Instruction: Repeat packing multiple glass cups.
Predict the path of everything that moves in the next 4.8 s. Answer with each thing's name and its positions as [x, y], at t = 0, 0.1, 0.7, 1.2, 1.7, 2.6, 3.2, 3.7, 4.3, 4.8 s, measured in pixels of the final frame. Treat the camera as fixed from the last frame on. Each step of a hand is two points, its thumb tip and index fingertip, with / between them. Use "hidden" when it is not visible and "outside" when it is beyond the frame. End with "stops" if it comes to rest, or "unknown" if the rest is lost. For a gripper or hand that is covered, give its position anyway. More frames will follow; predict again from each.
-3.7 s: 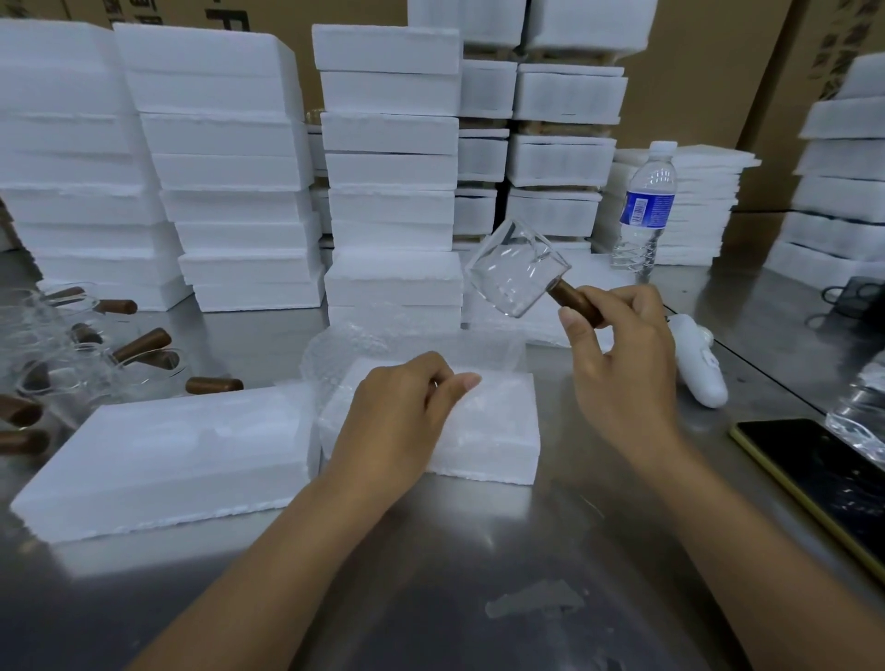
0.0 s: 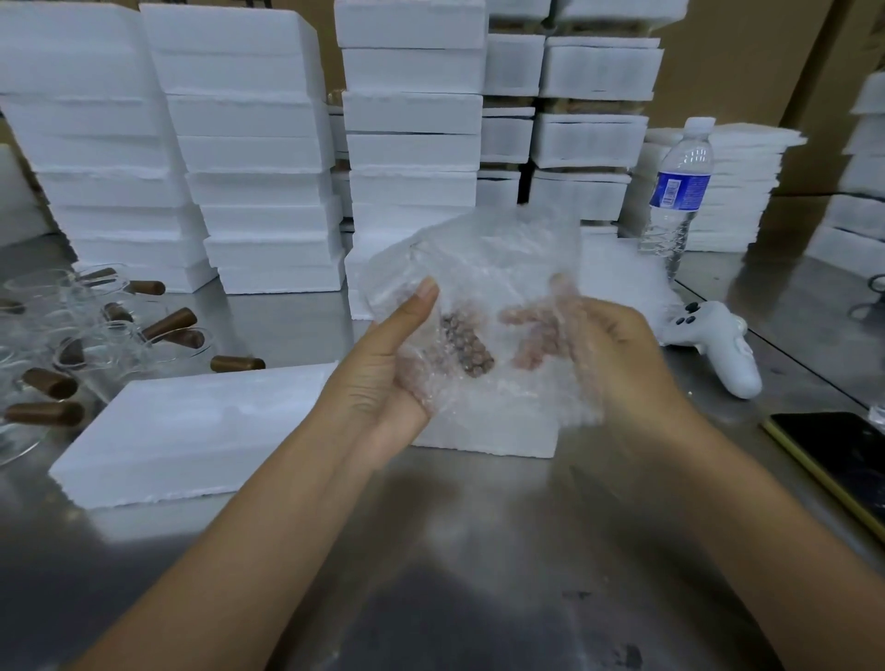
glass cup with wooden handle: [429, 315] [411, 303] [387, 307] [470, 337] [416, 298] [476, 344] [488, 354] [491, 363] [470, 357] [475, 365]
clear bubble wrap bag: [484, 307] [462, 287] [443, 272] [552, 290] [468, 226] [500, 282] [503, 317] [501, 333] [472, 347] [478, 359]
left hand: [442, 292]/[457, 276] [417, 284]/[437, 273] [388, 278]/[417, 280] [465, 311]/[477, 289] [391, 273]/[409, 265] [522, 360]/[491, 313] [534, 374]/[510, 318] [545, 408]/[509, 283] [527, 376]/[479, 309] [529, 388]/[509, 321]
right hand: [551, 276]/[501, 337] [616, 237]/[524, 295] [537, 315]/[537, 318] [670, 224]/[627, 215] [524, 305]/[509, 280] [535, 304]/[528, 295] [536, 301]/[545, 285] [517, 339]/[543, 283] [510, 313]/[495, 322] [519, 320]/[475, 372]

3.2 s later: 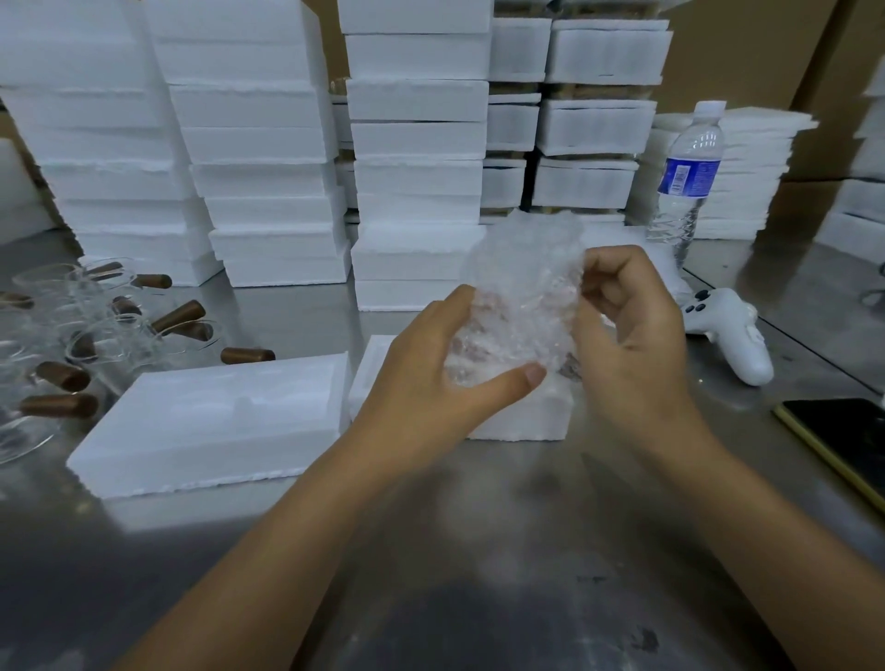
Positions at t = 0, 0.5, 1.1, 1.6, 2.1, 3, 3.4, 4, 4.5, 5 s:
glass cup with wooden handle: [501, 342] [505, 350] [484, 345] [489, 352] [454, 319] [426, 345] [425, 344] [427, 348] [450, 351] [450, 351]
clear bubble wrap bag: [517, 304] [515, 320] [487, 334] [493, 346] [465, 314] [436, 342] [435, 340] [436, 345] [463, 347] [463, 347]
white foam box lid: [219, 422] [219, 422] [219, 422] [219, 422] [219, 422] [219, 422] [219, 422] [219, 422] [180, 438] hidden
left hand: [548, 361]/[522, 306] [559, 395]/[524, 269] [540, 364]/[492, 297] [542, 376]/[523, 308] [492, 337]/[457, 300] [439, 364]/[430, 304] [457, 355]/[431, 293] [450, 351]/[432, 308] [332, 385]/[316, 350] [418, 147]/[432, 44]
right hand: [549, 288]/[559, 272] [530, 327]/[555, 270] [524, 300]/[508, 310] [533, 307]/[487, 360] [529, 300]/[523, 297] [496, 345]/[499, 340] [538, 328]/[542, 314] [533, 342]/[536, 316] [555, 346]/[558, 308] [567, 305]/[580, 288]

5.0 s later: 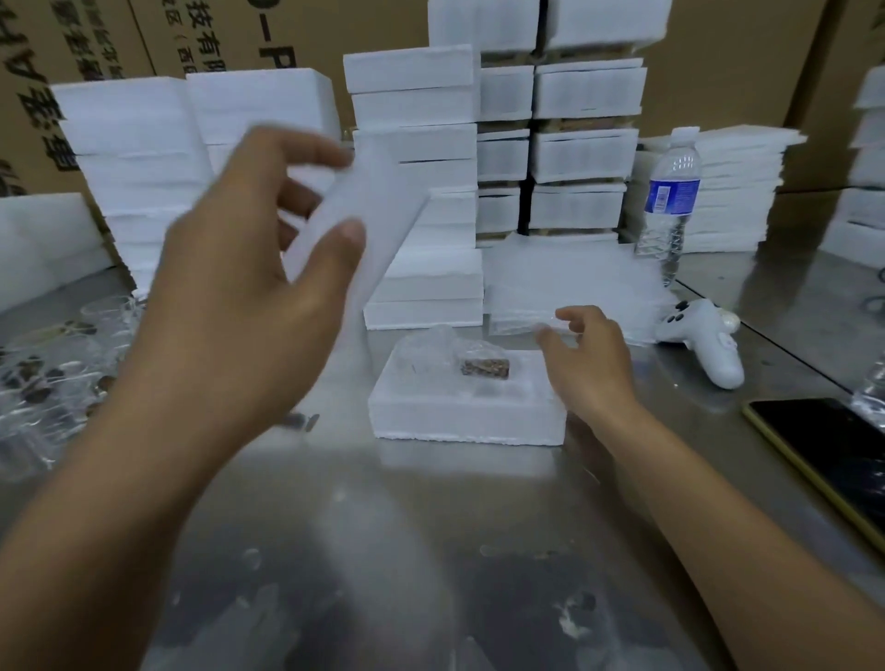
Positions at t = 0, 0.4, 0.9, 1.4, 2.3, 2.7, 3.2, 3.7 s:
white foam box lid: [353, 235] [489, 271] [460, 333] [467, 345] [477, 355] [477, 356] [474, 350] [474, 279]
white foam box base: [467, 398] [467, 398] [467, 398] [477, 418] [483, 423] [482, 423] [477, 418] [475, 345]
left hand: [359, 206]/[360, 142] [388, 253]/[386, 219] [362, 296]/[383, 284] [385, 321]/[391, 297] [389, 339]/[393, 327] [389, 342]/[410, 343] [375, 338]/[396, 342] [327, 313]/[362, 308]
right hand: [540, 318]/[555, 302] [597, 271]/[577, 280] [557, 309]/[541, 322] [540, 305]/[537, 339] [539, 309]/[527, 336] [517, 351]/[507, 358] [507, 342]/[494, 344] [501, 262]/[489, 264]

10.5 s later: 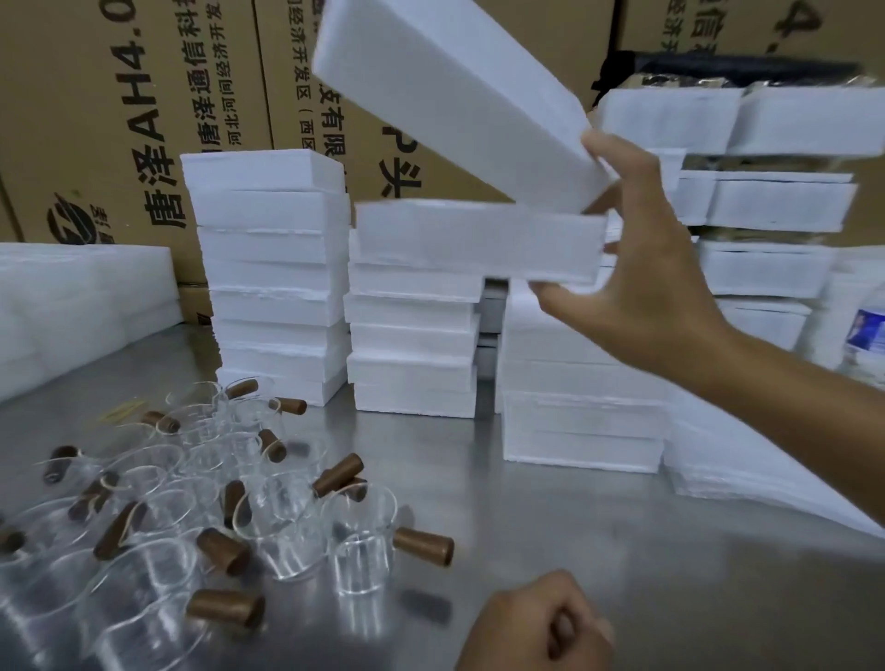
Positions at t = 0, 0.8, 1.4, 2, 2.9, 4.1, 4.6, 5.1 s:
white foam box lid: hidden [754, 520] [753, 556] outside outside outside stops
white foam box base: hidden [746, 653] [784, 664] [772, 636] outside stops
glass cup with wooden handle: [361, 540] [361, 540] [361, 540] [361, 540] [361, 540] [585, 450] [524, 469] [551, 476]

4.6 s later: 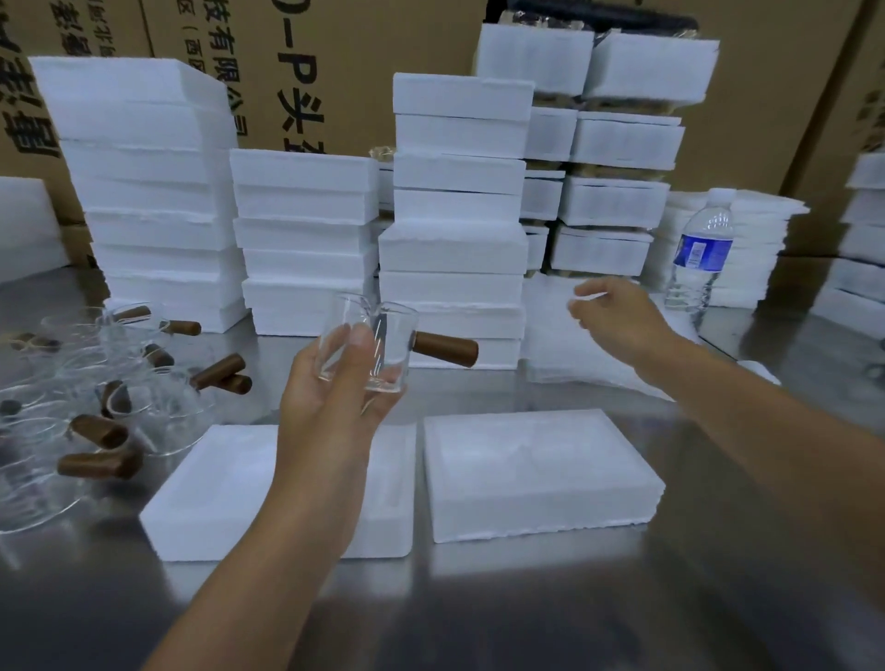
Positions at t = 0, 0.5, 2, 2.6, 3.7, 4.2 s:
glass cup with wooden handle: [371, 343] [393, 349] [342, 314] [479, 374] [531, 352] [512, 372]
clear bubble wrap bag: [602, 329] [604, 329] [461, 441] [461, 441] [415, 399] [433, 384]
left hand: [363, 334]/[367, 323] [374, 339]/[384, 325] [300, 301]/[357, 294] [523, 402]/[463, 322] [426, 422]/[423, 439] [411, 372]/[416, 396]
right hand: [567, 300]/[568, 293] [584, 345]/[594, 318] [510, 401]/[518, 335] [538, 396]/[531, 376] [594, 368]/[584, 353] [583, 380]/[573, 365]

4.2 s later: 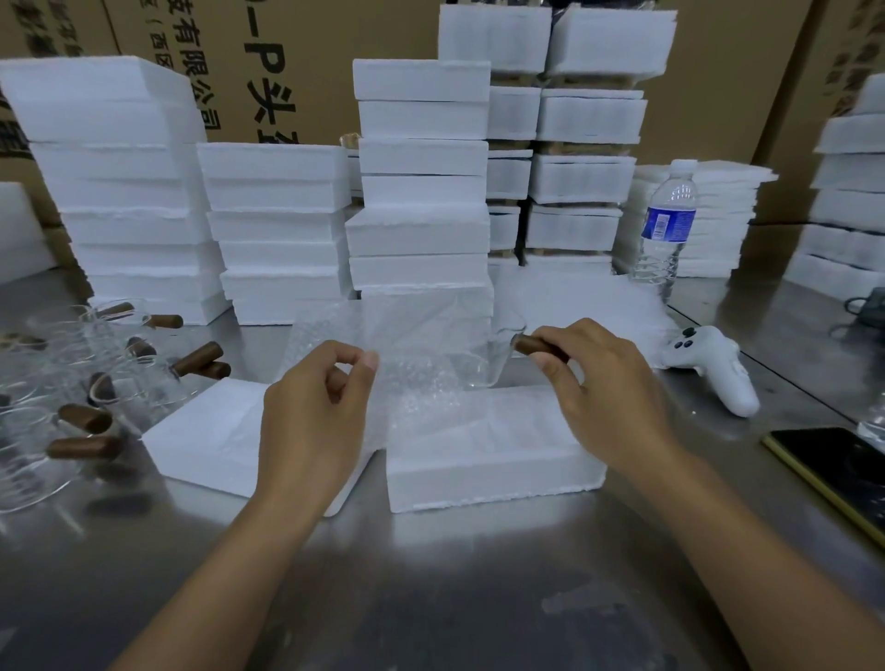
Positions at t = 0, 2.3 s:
glass cup with wooden handle: [473, 346] [388, 333]
clear bubble wrap bag: [387, 357] [438, 357]
left hand: [369, 347]/[374, 370] [357, 332]/[380, 315]
right hand: [535, 349]/[528, 336] [474, 355]/[460, 355]

